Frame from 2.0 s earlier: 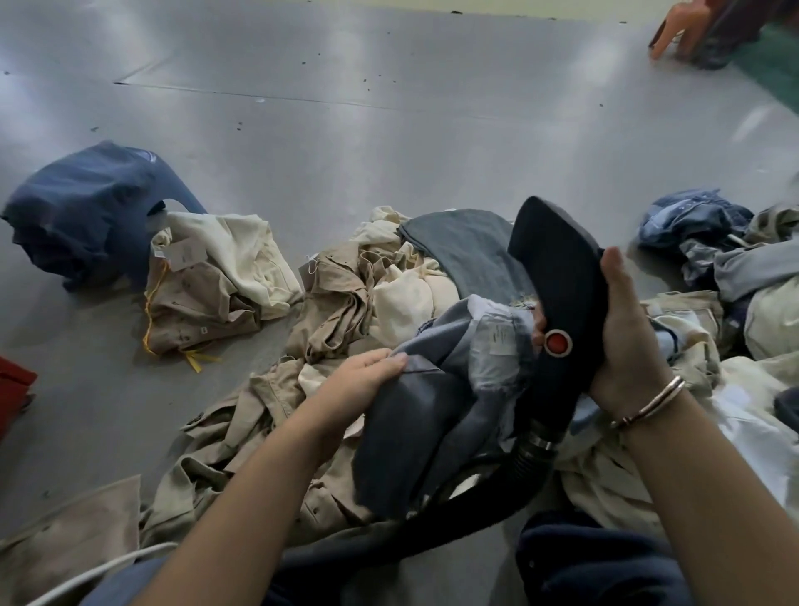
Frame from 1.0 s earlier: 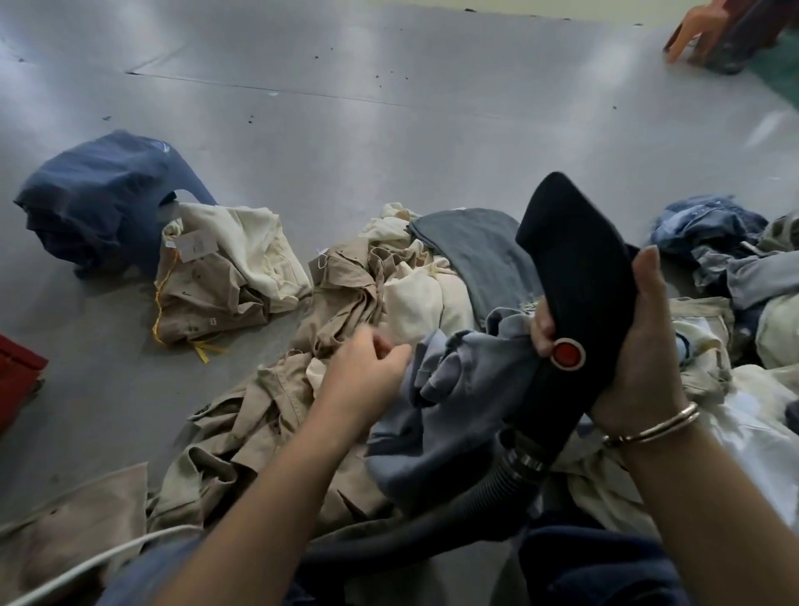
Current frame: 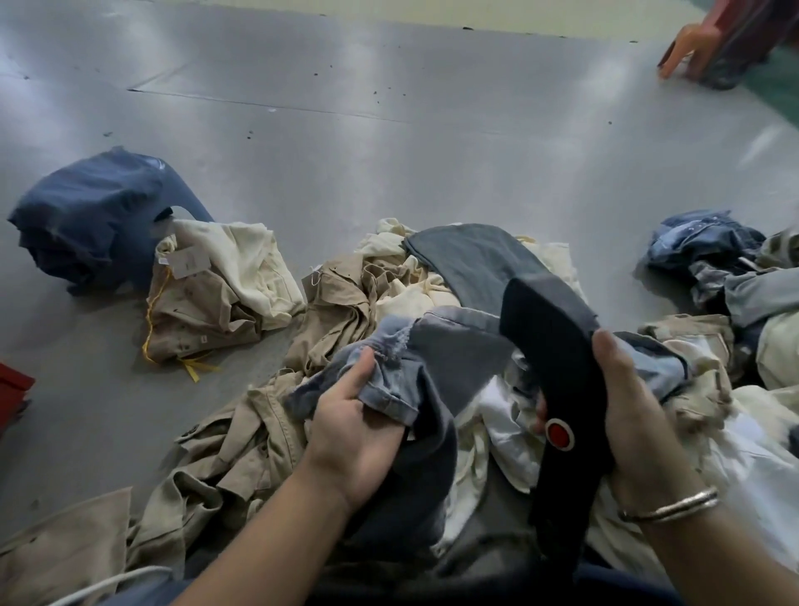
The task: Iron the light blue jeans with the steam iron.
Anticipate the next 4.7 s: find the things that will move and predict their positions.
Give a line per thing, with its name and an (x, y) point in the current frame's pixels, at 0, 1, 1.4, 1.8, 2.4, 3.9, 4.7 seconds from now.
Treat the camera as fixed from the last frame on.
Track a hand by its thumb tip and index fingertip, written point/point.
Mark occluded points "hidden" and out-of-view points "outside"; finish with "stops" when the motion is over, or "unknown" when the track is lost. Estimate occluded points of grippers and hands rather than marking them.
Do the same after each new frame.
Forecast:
black handheld steam iron: (572, 394) (544, 422) (560, 420) (534, 432) (536, 427) (532, 422) (531, 430)
light blue jeans: (412, 412) (441, 432) (419, 427) (420, 430) (432, 441) (428, 444) (423, 450)
left hand: (375, 351)/(419, 339) (406, 371)/(449, 352) (416, 373)/(432, 359) (429, 393)/(434, 374) (431, 399)/(444, 382) (419, 397)/(429, 372) (418, 400)/(431, 368)
right hand: (606, 331)/(529, 370) (531, 350)/(502, 392) (567, 353)/(522, 398) (528, 367)/(501, 404) (536, 361)/(515, 406) (516, 353)/(510, 396) (512, 362)/(499, 404)

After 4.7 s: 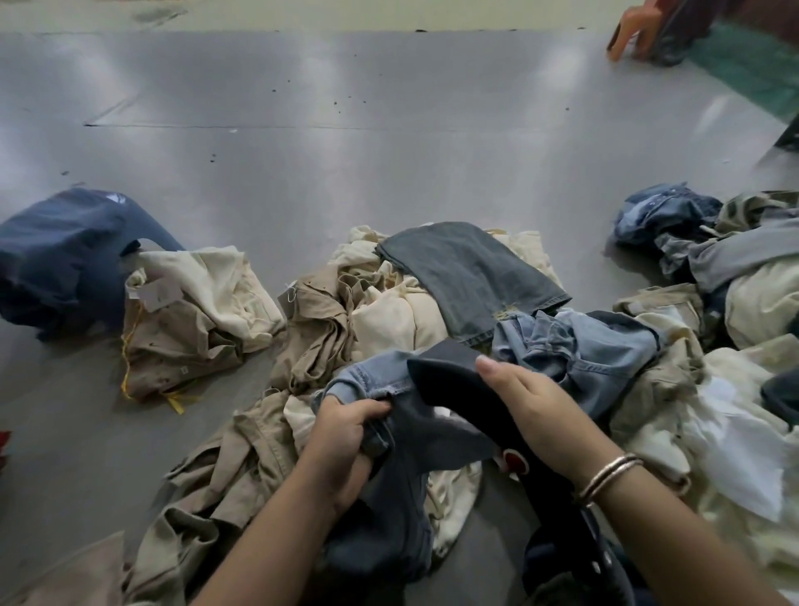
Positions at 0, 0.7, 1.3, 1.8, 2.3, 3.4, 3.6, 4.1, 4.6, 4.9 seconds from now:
black handheld steam iron: (499, 422) (521, 410) (495, 430) (493, 431) (512, 404) (513, 382) (556, 355) (468, 435) (472, 452) (499, 421)
light blue jeans: (399, 456) (401, 448) (394, 446) (389, 440) (391, 439) (413, 422) (414, 421) (403, 487) (402, 497) (407, 470)
left hand: (392, 406)/(402, 373) (386, 403)/(396, 375) (380, 406)/(391, 378) (370, 398)/(381, 366) (368, 399)/(378, 371) (350, 355)/(413, 351) (334, 357)/(403, 349) (323, 343)/(429, 358) (320, 343)/(441, 365) (314, 337)/(434, 355)
right hand: (473, 359)/(469, 400) (491, 341)/(486, 389) (466, 361)/(469, 406) (463, 362)/(466, 407) (478, 333)/(477, 381) (505, 320)/(492, 360) (566, 282)/(530, 332) (439, 367)/(451, 409) (439, 391)/(446, 427) (470, 352)/(471, 401)

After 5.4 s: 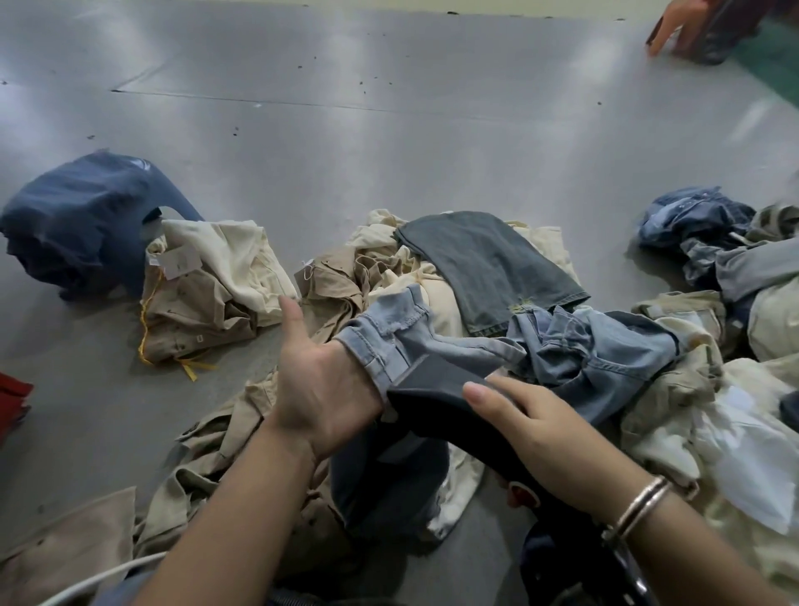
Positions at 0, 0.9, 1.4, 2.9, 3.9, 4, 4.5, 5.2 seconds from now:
black handheld steam iron: (493, 447) (513, 373) (515, 380) (519, 458) (518, 442) (522, 439) (515, 454) (516, 441)
light blue jeans: (393, 425) (441, 417) (443, 441) (436, 449) (428, 452) (426, 451) (432, 479) (415, 463)
left hand: (287, 289)/(411, 302) (395, 344)/(482, 377) (407, 375)/(426, 371) (410, 376)/(443, 363) (398, 393)/(406, 392) (385, 423)/(393, 402) (411, 430)/(414, 431) (408, 436)/(447, 426)
right hand: (459, 378)/(477, 423) (504, 308)/(496, 336) (530, 326)/(499, 341) (498, 390)/(518, 434) (515, 389)/(525, 424) (519, 385)/(524, 419) (497, 386)/(500, 424) (489, 370)/(477, 411)

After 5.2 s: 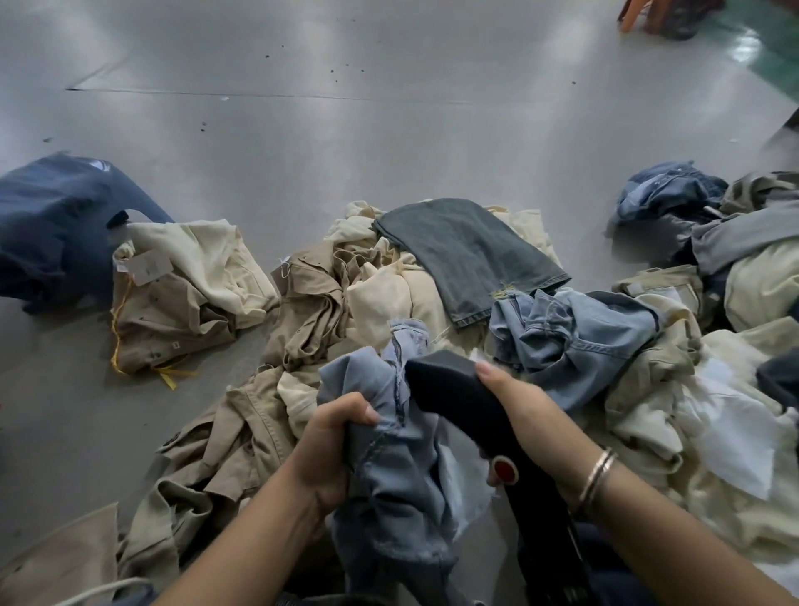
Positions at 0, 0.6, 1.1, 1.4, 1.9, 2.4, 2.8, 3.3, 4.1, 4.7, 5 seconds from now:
black handheld steam iron: (497, 431) (501, 428) (535, 354) (519, 364) (456, 393) (502, 346) (483, 388) (481, 393) (495, 370) (504, 344) (465, 362)
light blue jeans: (393, 462) (384, 457) (373, 433) (356, 384) (363, 410) (372, 348) (405, 456) (418, 455) (427, 406) (417, 357) (412, 405)
left hand: (384, 435)/(425, 422) (372, 442)/(415, 415) (370, 363)/(382, 356) (356, 294)/(324, 261) (360, 462)/(328, 386) (387, 334)/(402, 300) (335, 403)/(327, 384) (400, 493)/(391, 473) (322, 272)/(403, 287) (363, 283)/(379, 274) (380, 333)/(391, 347)
right hand: (466, 361)/(458, 403) (463, 349)/(451, 403) (523, 279)/(503, 329) (507, 294)/(499, 340) (438, 345)/(441, 370) (502, 289)/(481, 322) (468, 341)/(469, 370) (464, 342)/(471, 376) (471, 303)/(472, 344) (496, 274)/(488, 313) (454, 304)/(470, 347)

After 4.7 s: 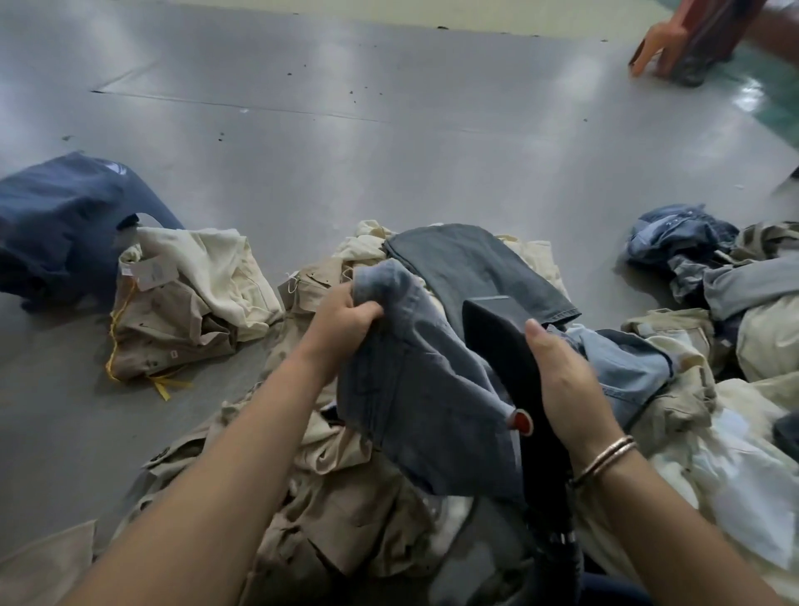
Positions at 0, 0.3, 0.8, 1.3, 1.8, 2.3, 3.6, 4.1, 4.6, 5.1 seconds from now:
black handheld steam iron: (524, 387) (482, 404) (475, 413) (504, 386) (478, 430) (477, 410) (522, 374) (495, 401) (500, 360) (524, 306)
light blue jeans: (431, 394) (421, 443) (435, 435) (431, 421) (413, 422) (414, 408) (380, 361) (369, 386) (403, 359) (415, 377)
left hand: (378, 310)/(396, 303) (390, 361)/(399, 376) (400, 330)/(447, 349) (365, 323)/(409, 354) (391, 354)/(420, 364) (393, 325)/(429, 332) (306, 251)/(341, 266) (367, 450)/(347, 451) (403, 329)/(388, 332) (477, 291)/(485, 292)
right hand: (521, 315)/(508, 352) (474, 341)/(487, 387) (467, 345)/(480, 387) (506, 317)/(499, 348) (467, 359)/(468, 400) (466, 343)/(463, 376) (533, 309)/(520, 343) (494, 345)/(494, 381) (470, 361)/(487, 335) (496, 298)/(506, 283)

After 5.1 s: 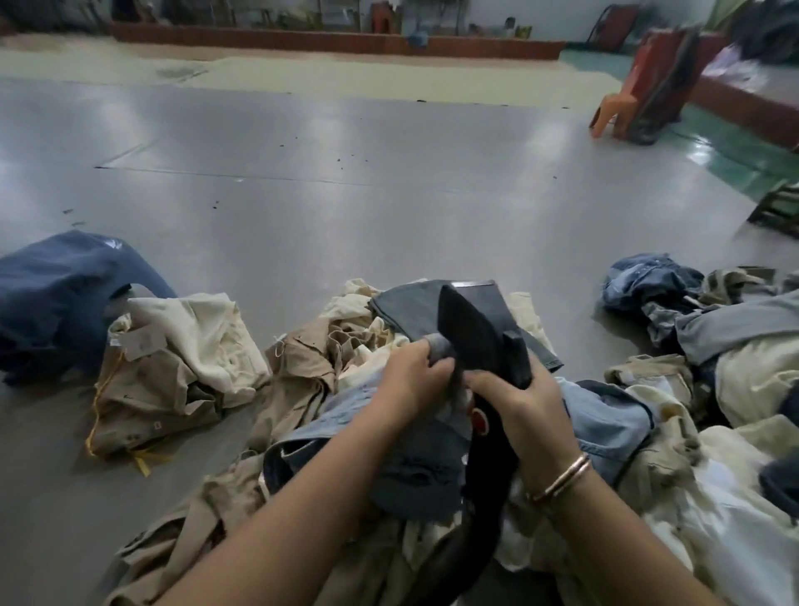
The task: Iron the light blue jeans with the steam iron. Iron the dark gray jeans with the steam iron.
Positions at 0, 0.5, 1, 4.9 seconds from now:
black handheld steam iron: (487, 381) (592, 350) (489, 393) (522, 452)
light blue jeans: (393, 450) (707, 417) (613, 424) (613, 424)
dark gray jeans: (424, 310) (424, 310) (424, 310) (426, 446)
left hand: (447, 363)/(455, 363) (547, 363)/(535, 356) (446, 420)/(450, 422) (348, 468)/(348, 454)
right hand: (461, 374)/(469, 360) (565, 331)/(574, 331) (477, 399)/(480, 397) (504, 460)/(507, 449)

